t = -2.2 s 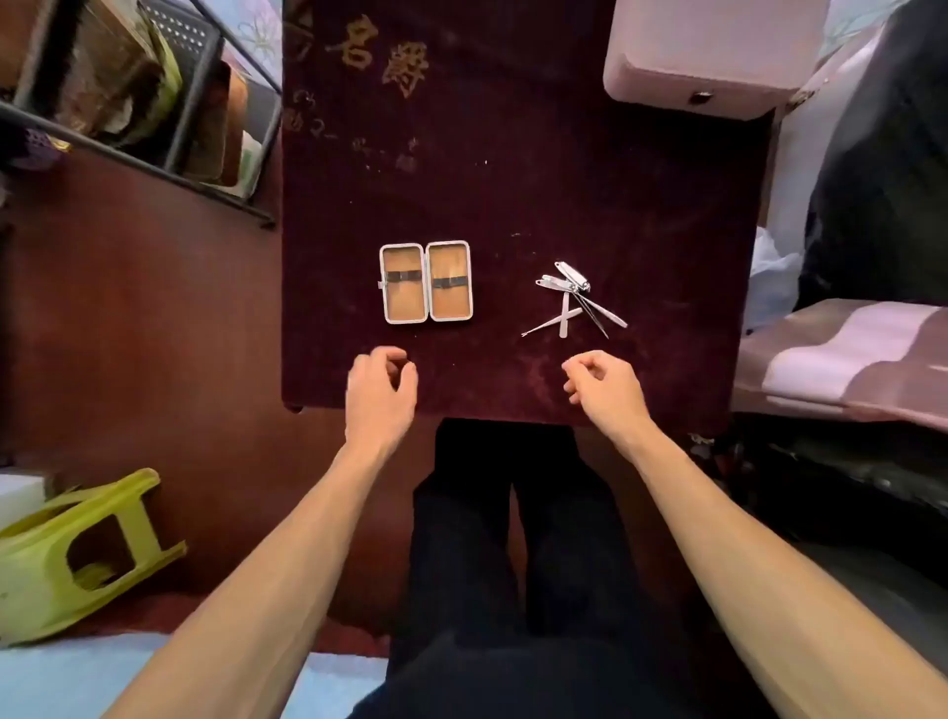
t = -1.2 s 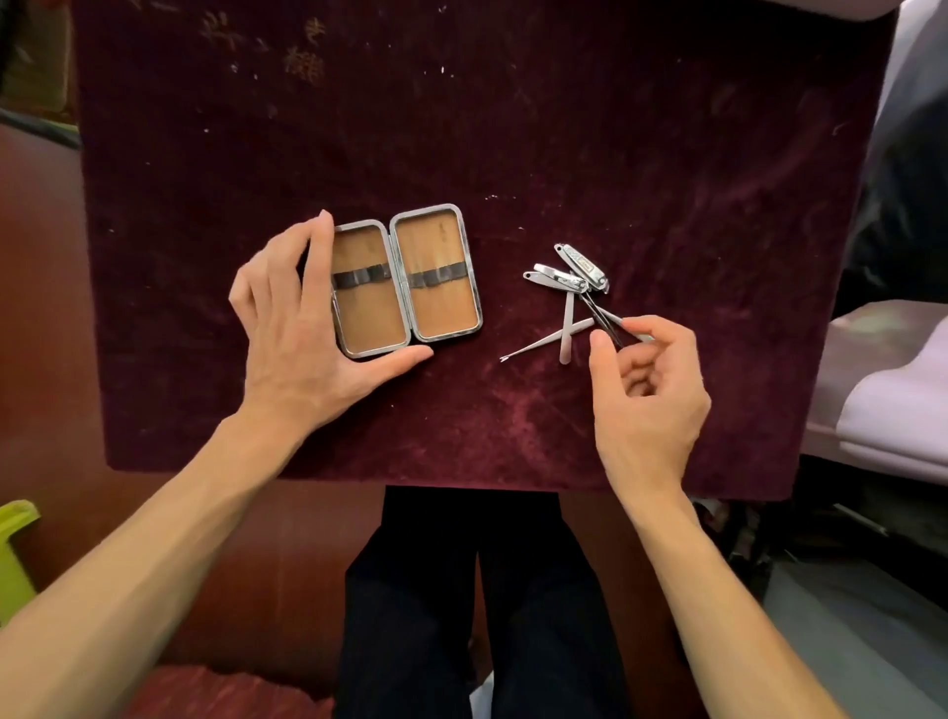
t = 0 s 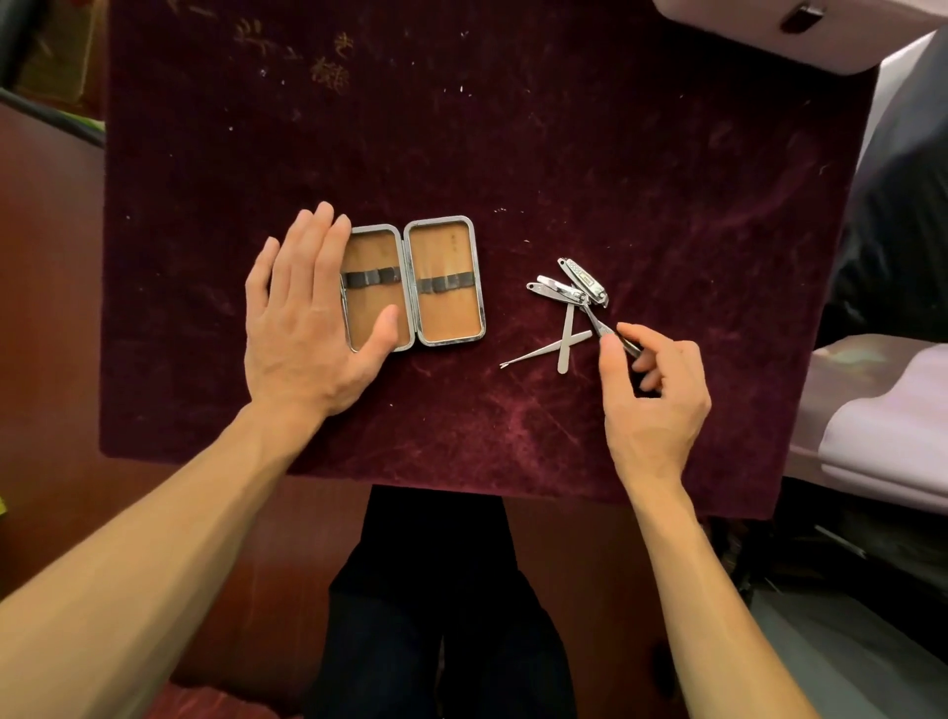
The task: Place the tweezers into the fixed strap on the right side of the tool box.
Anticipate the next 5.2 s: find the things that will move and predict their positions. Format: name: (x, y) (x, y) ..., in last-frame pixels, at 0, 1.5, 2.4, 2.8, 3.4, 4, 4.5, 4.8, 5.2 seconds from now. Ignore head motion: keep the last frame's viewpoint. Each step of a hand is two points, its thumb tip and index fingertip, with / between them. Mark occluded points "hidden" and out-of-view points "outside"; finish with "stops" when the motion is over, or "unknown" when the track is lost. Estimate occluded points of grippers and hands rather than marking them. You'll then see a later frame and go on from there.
metal tweezers: (610, 334) (635, 302) stops
thin metal ear pick: hidden (601, 345) (477, 331) (476, 332) (474, 324) (471, 307) (466, 288) stops
right hand: (611, 343)/(619, 328) (619, 364)/(618, 360) (483, 351)/(484, 346) (478, 350)/(483, 348) (475, 331)/(486, 334) (485, 330)/(498, 330) (473, 315)/(486, 315) (475, 308)/(483, 309) (473, 304)/(483, 307)

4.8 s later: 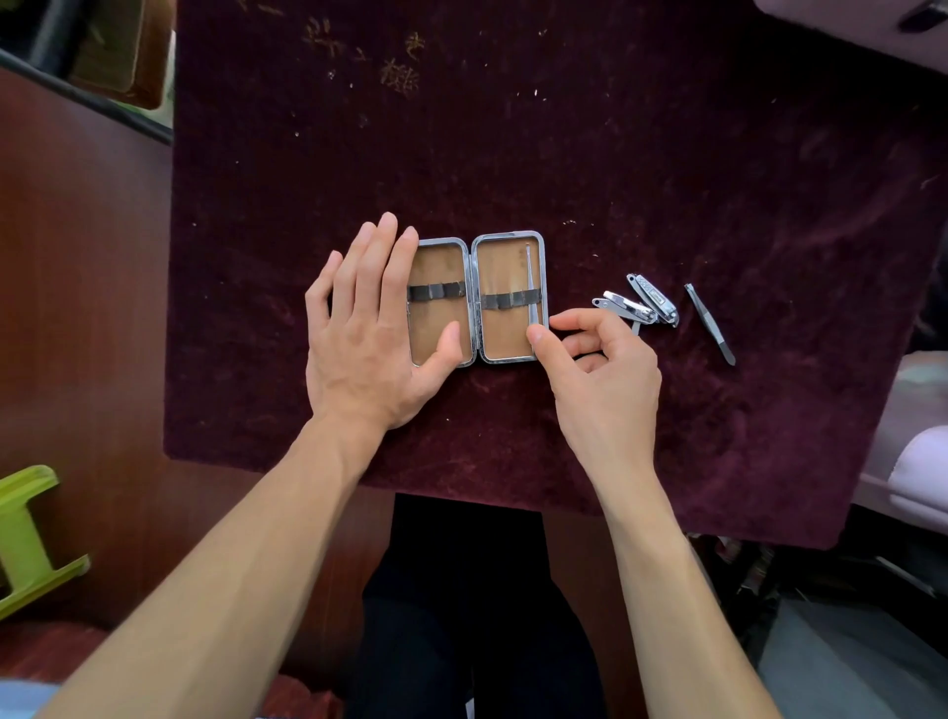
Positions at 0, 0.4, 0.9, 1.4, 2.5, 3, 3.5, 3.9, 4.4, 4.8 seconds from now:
slim metal cuticle pusher: (636, 375) (636, 375) (636, 375) (636, 375) (636, 375) (636, 375) (636, 375) (621, 379) (609, 366) (549, 363)
flat metal nail file: (635, 329) (635, 329) (635, 329) (635, 329) (635, 329) (635, 329) (660, 359) (650, 367) stops
right hand: (541, 325)/(550, 327) (539, 322)/(549, 325) (540, 324)/(549, 327) (539, 323)/(548, 326) (541, 312)/(562, 273) (638, 381)/(638, 355) (657, 380)/(661, 349) (623, 374)/(627, 367) (631, 364)/(621, 365) (567, 367)/(567, 344)

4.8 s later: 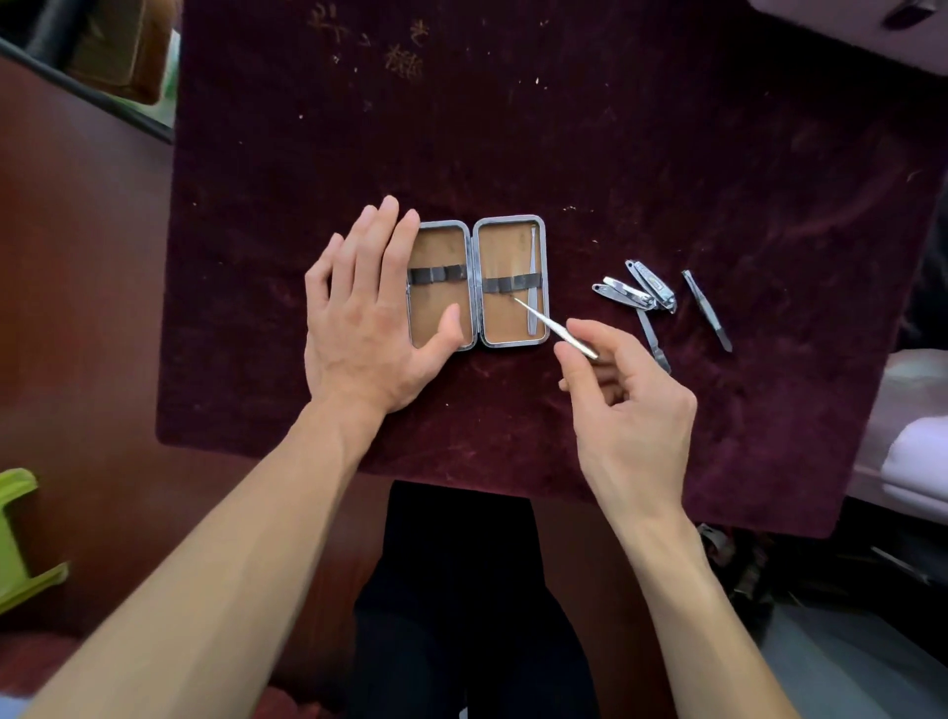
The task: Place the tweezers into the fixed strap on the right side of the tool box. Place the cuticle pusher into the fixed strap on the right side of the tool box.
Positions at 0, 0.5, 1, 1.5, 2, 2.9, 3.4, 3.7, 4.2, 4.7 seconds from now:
slim metal cuticle pusher: (555, 328) (573, 342) (541, 334) (522, 307) (521, 302) (517, 283) stops
right hand: (568, 348)/(568, 325) (589, 358)/(585, 343) (548, 364)/(549, 354) (522, 350)/(534, 325) (545, 364)/(542, 322) (525, 341)/(525, 299) (522, 342)/(522, 303) (526, 339)/(533, 291) (535, 345)/(542, 306) (661, 354)/(677, 332)

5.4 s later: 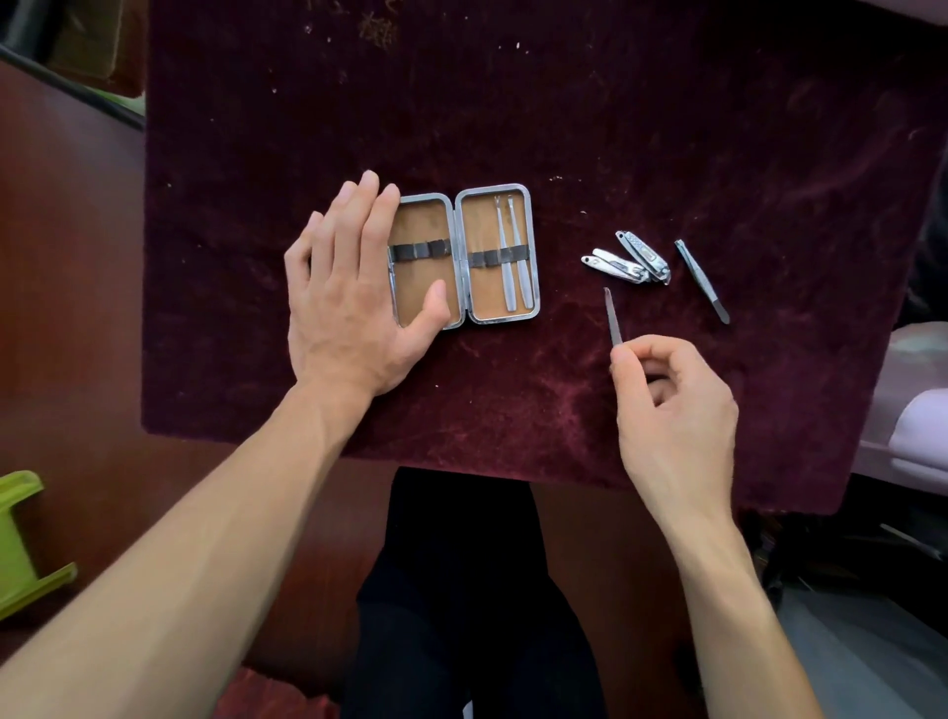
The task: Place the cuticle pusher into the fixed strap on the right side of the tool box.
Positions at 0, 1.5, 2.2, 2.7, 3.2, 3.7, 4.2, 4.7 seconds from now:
metal tweezers: (702, 282) (702, 282) (702, 282) (702, 282) (702, 282) (701, 278) (481, 319) (481, 310)
flat metal nail file: (615, 328) (489, 272) (490, 258) stops
right hand: (625, 349)/(618, 353) (507, 284)/(530, 307) (504, 287)/(536, 300) (501, 282)/(531, 300) (701, 296)/(719, 277) (716, 299)/(717, 290) (497, 339)/(494, 329) (489, 333)/(490, 310)

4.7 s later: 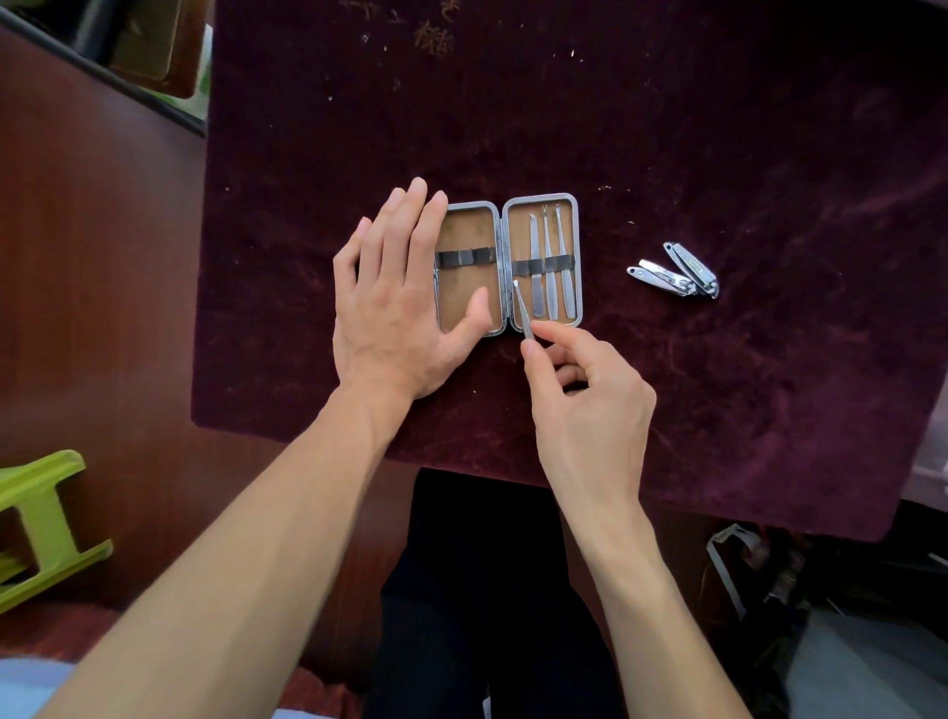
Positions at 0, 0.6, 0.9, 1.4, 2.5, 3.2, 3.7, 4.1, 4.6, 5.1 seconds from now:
metal tweezers: (524, 319) (533, 317) (530, 317) (524, 290) (522, 272) stops
right hand: (532, 343)/(534, 319) (533, 348)/(540, 311) (533, 347)/(539, 309) (528, 318)/(532, 286) (537, 330)/(542, 292) (533, 319)/(538, 269) (536, 310)/(537, 257) (536, 299)/(533, 254) (532, 290)/(529, 248) (539, 296)/(541, 228)

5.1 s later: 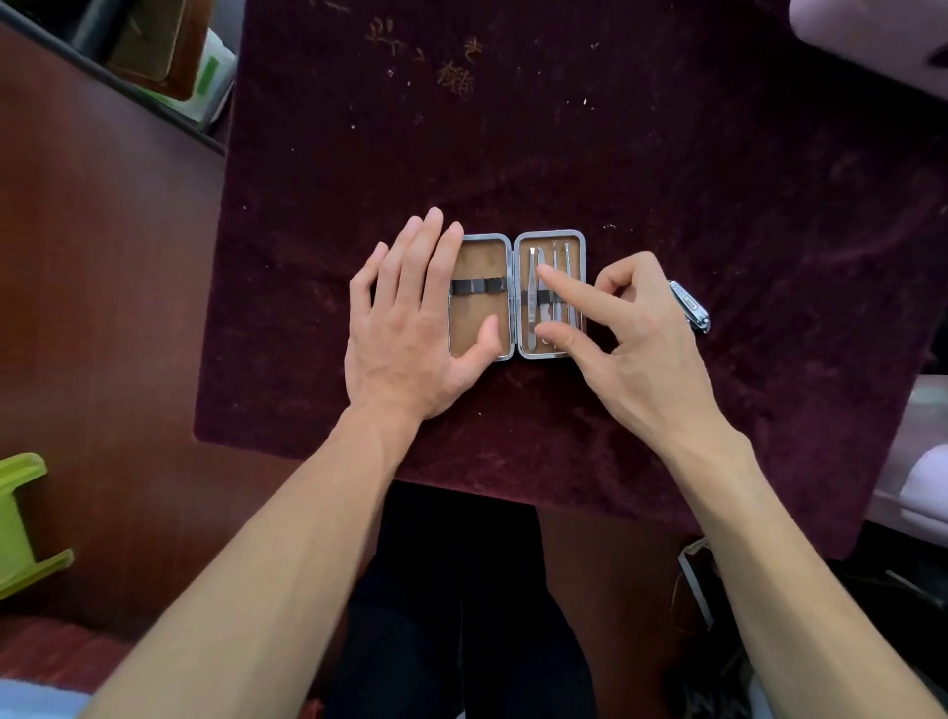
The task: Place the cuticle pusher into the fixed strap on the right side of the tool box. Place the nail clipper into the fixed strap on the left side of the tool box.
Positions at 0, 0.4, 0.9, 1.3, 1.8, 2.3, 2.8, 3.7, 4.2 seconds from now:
silver nail clipper: (669, 317) (669, 317) (669, 317) (669, 317) (677, 331) (513, 451) (431, 438) (422, 405) (454, 405)
left hand: (485, 311)/(440, 224) (486, 311)/(440, 223) (485, 311)/(440, 220) (484, 317)/(438, 225) (455, 284)/(443, 230) (482, 421)/(505, 411) (428, 408)/(415, 369) (444, 396)/(447, 340) (483, 402)/(492, 386)
right hand: (547, 326)/(551, 262) (535, 340)/(536, 275) (598, 323)/(627, 259) (672, 337)/(692, 298) (670, 335)/(675, 327) (522, 421)/(517, 412) (451, 407)/(451, 389) (496, 338)/(493, 335) (506, 312)/(498, 312)

